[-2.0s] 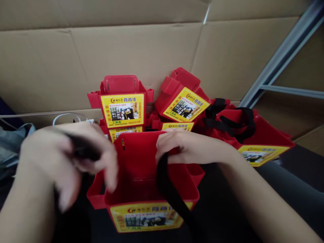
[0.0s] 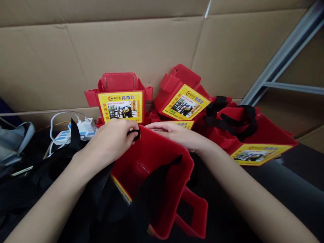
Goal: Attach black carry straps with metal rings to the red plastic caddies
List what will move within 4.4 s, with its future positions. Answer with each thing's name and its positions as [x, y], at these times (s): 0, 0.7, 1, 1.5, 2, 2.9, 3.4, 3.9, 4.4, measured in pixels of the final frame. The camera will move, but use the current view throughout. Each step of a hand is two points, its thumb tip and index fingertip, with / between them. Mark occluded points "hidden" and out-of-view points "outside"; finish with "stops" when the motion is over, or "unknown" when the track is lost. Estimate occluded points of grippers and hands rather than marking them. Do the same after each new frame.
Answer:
red plastic caddy with yellow label: [154, 179] [155, 179] [151, 180] [149, 185] [147, 187] [146, 190] [144, 192] [133, 198] [135, 199]
black strap with metal rings: [147, 186] [149, 186] [148, 185] [144, 187] [141, 174] [150, 168] [154, 154] [147, 156] [149, 147]
left hand: [135, 133]/[135, 136] [139, 135]/[136, 135] [140, 122]/[141, 125] [136, 135]/[143, 137] [136, 138]/[139, 141] [136, 138]/[137, 142] [136, 146]/[129, 145] [118, 149]/[123, 141] [146, 149]/[152, 140]
right hand: [149, 133]/[140, 129] [144, 134]/[144, 132] [152, 126]/[151, 129] [151, 139]/[140, 134] [157, 140]/[147, 133] [153, 145]/[141, 140] [160, 137]/[159, 137] [169, 136]/[168, 140] [157, 136]/[150, 138]

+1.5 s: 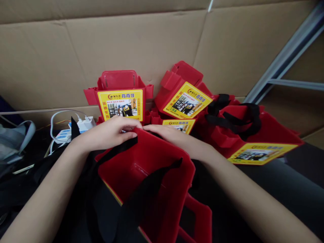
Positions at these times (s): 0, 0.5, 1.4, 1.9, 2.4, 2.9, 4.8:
red plastic caddy with yellow label: [149, 184] [147, 186] [146, 189] [144, 191] [132, 197] [144, 192] [144, 192]
black strap with metal rings: [144, 186] [141, 173] [151, 166] [155, 153] [148, 155] [150, 145] [135, 150]
left hand: [137, 133]/[144, 136] [136, 136]/[139, 139] [136, 136]/[138, 140] [136, 145]/[129, 144] [118, 147]/[123, 140] [146, 148]/[152, 138] [125, 113]/[120, 107]
right hand: [151, 138]/[141, 132] [158, 138]/[147, 131] [153, 144]/[142, 139] [161, 135]/[159, 135] [170, 135]/[168, 138] [157, 135]/[151, 137] [160, 151]/[160, 151]

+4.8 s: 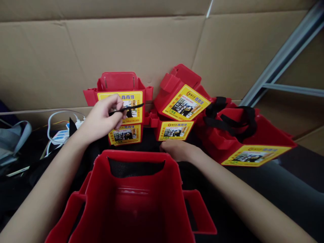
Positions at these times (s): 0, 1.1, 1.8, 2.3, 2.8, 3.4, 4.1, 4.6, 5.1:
black strap with metal rings: [134, 152] [138, 144] [152, 135] [153, 133] [150, 131] [149, 133] [147, 137] [150, 135] [153, 131]
left hand: [125, 114]/[120, 109] [142, 124]/[136, 136] [153, 123]/[148, 117] [152, 126]/[153, 112] [150, 123]/[151, 115] [148, 124]/[145, 123] [148, 129]/[145, 128] [149, 135]/[145, 134] [147, 135]/[142, 136]
right hand: [159, 153]/[159, 153] [146, 143]/[141, 142] [158, 120]/[153, 118] [156, 118]/[153, 118] [157, 117]/[152, 118] [151, 126]/[148, 118] [150, 129]/[147, 127] [153, 126]/[150, 128] [170, 112]/[170, 114]

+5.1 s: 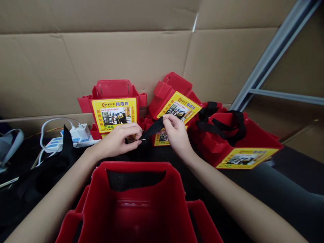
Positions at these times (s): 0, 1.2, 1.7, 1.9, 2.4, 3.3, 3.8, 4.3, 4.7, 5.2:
left hand: [140, 141]/[135, 142] [143, 140]/[140, 138] [143, 130]/[136, 138] [142, 134]/[139, 138] [149, 134]/[142, 139] [142, 133]/[141, 127] [139, 130]/[142, 125] [139, 132]/[142, 128] [143, 134]/[144, 135] [140, 125]/[142, 128]
right hand: [162, 117]/[162, 120] [157, 126]/[152, 114] [148, 122]/[147, 130] [146, 132]/[142, 128] [151, 122]/[153, 128] [152, 124]/[154, 133] [151, 132]/[149, 131] [151, 131]/[152, 129] [149, 132]/[148, 135] [143, 132]/[150, 143]

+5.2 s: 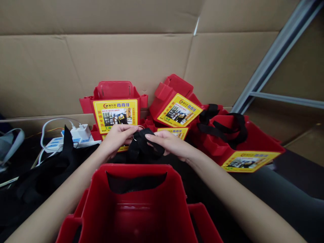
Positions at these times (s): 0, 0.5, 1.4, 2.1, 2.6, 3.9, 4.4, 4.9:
black strap with metal rings: [143, 142] [146, 145] [143, 142] [150, 133] [151, 133] [146, 133] [141, 141] [142, 137]
left hand: [140, 127]/[143, 129] [146, 131]/[152, 131] [142, 130]/[139, 129] [149, 142]/[148, 129] [149, 141]/[147, 133] [146, 134]/[139, 129] [146, 137]/[140, 128] [145, 135]/[141, 125]
right hand: [144, 134]/[151, 145] [146, 133]/[153, 144] [148, 136]/[150, 136] [152, 125]/[149, 125] [156, 123]/[159, 109] [146, 136]/[142, 123] [151, 133]/[145, 124] [152, 130]/[147, 120]

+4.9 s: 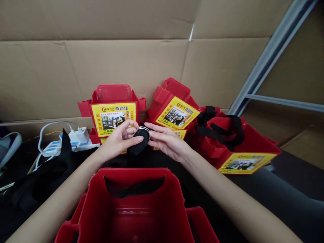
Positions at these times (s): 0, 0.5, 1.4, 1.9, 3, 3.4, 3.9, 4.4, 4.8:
black strap with metal rings: [140, 140] [142, 137] [146, 139] [142, 139] [151, 142] [147, 145] stops
left hand: [143, 138]/[139, 128] [144, 137]/[134, 130] [146, 145]/[136, 138] [143, 133]/[142, 135] [148, 140]/[146, 148] [148, 142]/[148, 149] [146, 139]/[150, 137] [143, 140]/[137, 136] [140, 142]/[139, 143]
right hand: [149, 133]/[145, 123] [149, 132]/[146, 118] [152, 129]/[150, 120] [148, 133]/[147, 123] [163, 114]/[155, 112] [155, 128]/[135, 129] [146, 141]/[143, 141] [145, 147]/[144, 151] [145, 142]/[146, 146]

